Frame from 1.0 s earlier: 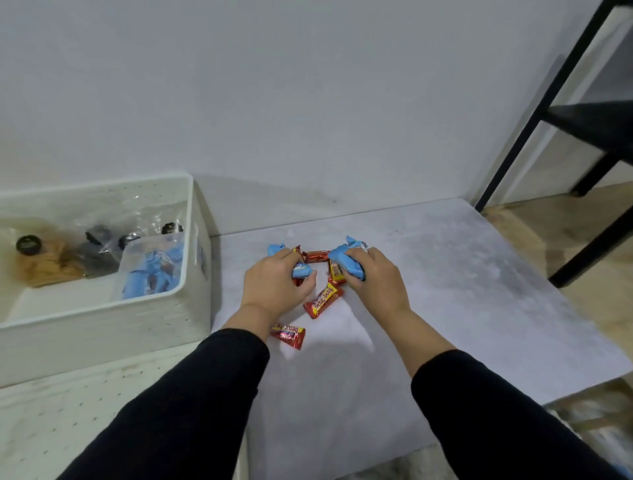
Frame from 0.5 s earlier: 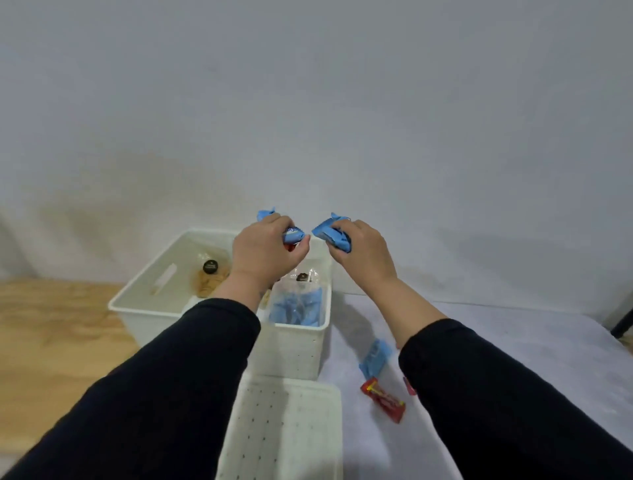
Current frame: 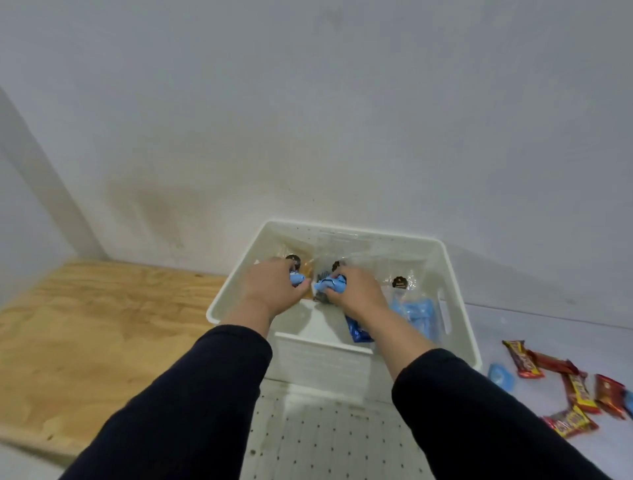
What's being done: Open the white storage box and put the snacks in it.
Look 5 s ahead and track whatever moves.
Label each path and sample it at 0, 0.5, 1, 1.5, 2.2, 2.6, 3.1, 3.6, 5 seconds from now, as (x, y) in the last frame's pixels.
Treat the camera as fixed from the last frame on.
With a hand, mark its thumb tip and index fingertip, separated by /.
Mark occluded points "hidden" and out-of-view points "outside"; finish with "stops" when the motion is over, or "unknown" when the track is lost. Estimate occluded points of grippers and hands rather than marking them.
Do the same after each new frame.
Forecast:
handful of blue snack packets: (296, 278) (286, 314) (286, 314) (286, 314) (286, 314) (286, 314) (286, 314) (286, 314) hidden
handful of blue snack packets: (330, 285) (324, 320) (324, 320) (324, 320) (324, 320) (324, 320) (324, 320) hidden hidden
handful of red and blue snack packets: (532, 384) (532, 384) (532, 384) (532, 384) (527, 365) (536, 381) (535, 391) (451, 255) hidden
handful of red snack bars: (584, 384) (584, 384) (584, 384) (584, 384) (570, 377) (578, 386) (582, 396) (505, 259) hidden
left hand: (307, 276)/(292, 276) (316, 292)/(298, 293) (454, 289)/(442, 279) (600, 417)/(568, 365) (567, 398)/(541, 357) (559, 391)/(544, 381) (549, 396)/(543, 384) (473, 258)/(462, 248) (306, 370)/(304, 359)
right hand: (324, 290)/(330, 282) (335, 293)/(334, 286) (493, 306)/(486, 294) (623, 407)/(609, 389) (561, 375)/(563, 361) (577, 388)/(576, 386) (582, 399)/(578, 388) (506, 261)/(503, 249) (378, 381)/(367, 365)

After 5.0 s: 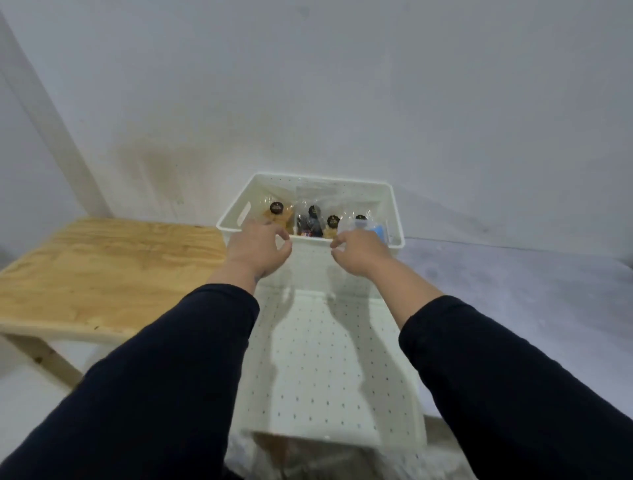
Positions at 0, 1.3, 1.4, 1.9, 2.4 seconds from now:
white perforated box lid: (324, 364) (292, 371) (285, 362) (271, 268) (306, 217)
left hand: (289, 238)/(288, 238) (241, 366)/(215, 338) (232, 358)/(205, 327) (209, 266)/(180, 235) (261, 212)/(240, 198)
right hand: (335, 246)/(330, 244) (345, 371)/(386, 352) (340, 363)/(386, 343) (333, 268)/(387, 243) (349, 214)/(378, 213)

